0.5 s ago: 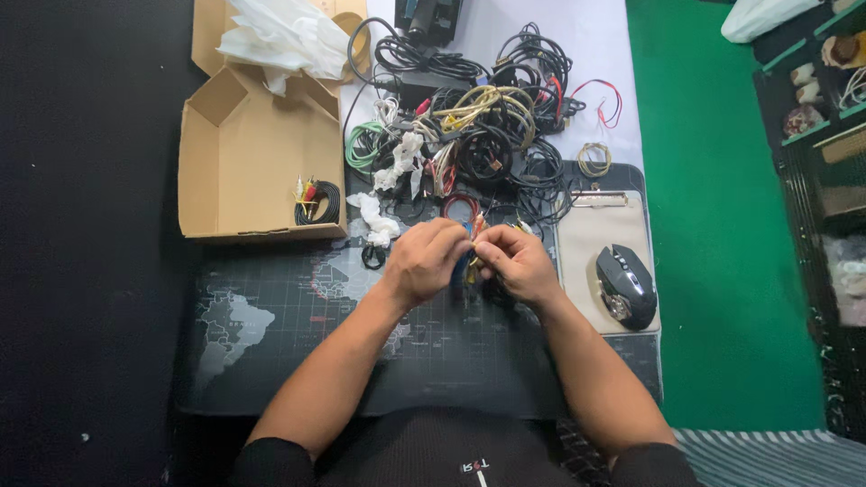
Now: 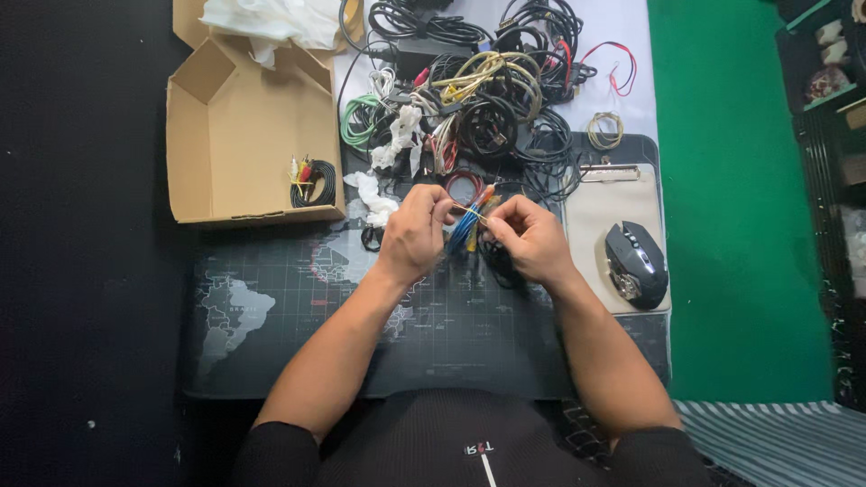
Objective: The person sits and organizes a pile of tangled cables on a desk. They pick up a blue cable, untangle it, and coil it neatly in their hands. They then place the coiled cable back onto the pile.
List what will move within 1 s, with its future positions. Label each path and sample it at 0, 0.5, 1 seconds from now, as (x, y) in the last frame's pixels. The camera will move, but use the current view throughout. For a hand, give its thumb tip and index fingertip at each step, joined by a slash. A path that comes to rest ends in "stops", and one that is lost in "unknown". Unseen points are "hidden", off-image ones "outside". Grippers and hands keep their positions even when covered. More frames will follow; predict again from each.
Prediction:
left hand: (446, 198)/(445, 200) (460, 210)/(458, 208) (464, 228)/(450, 203)

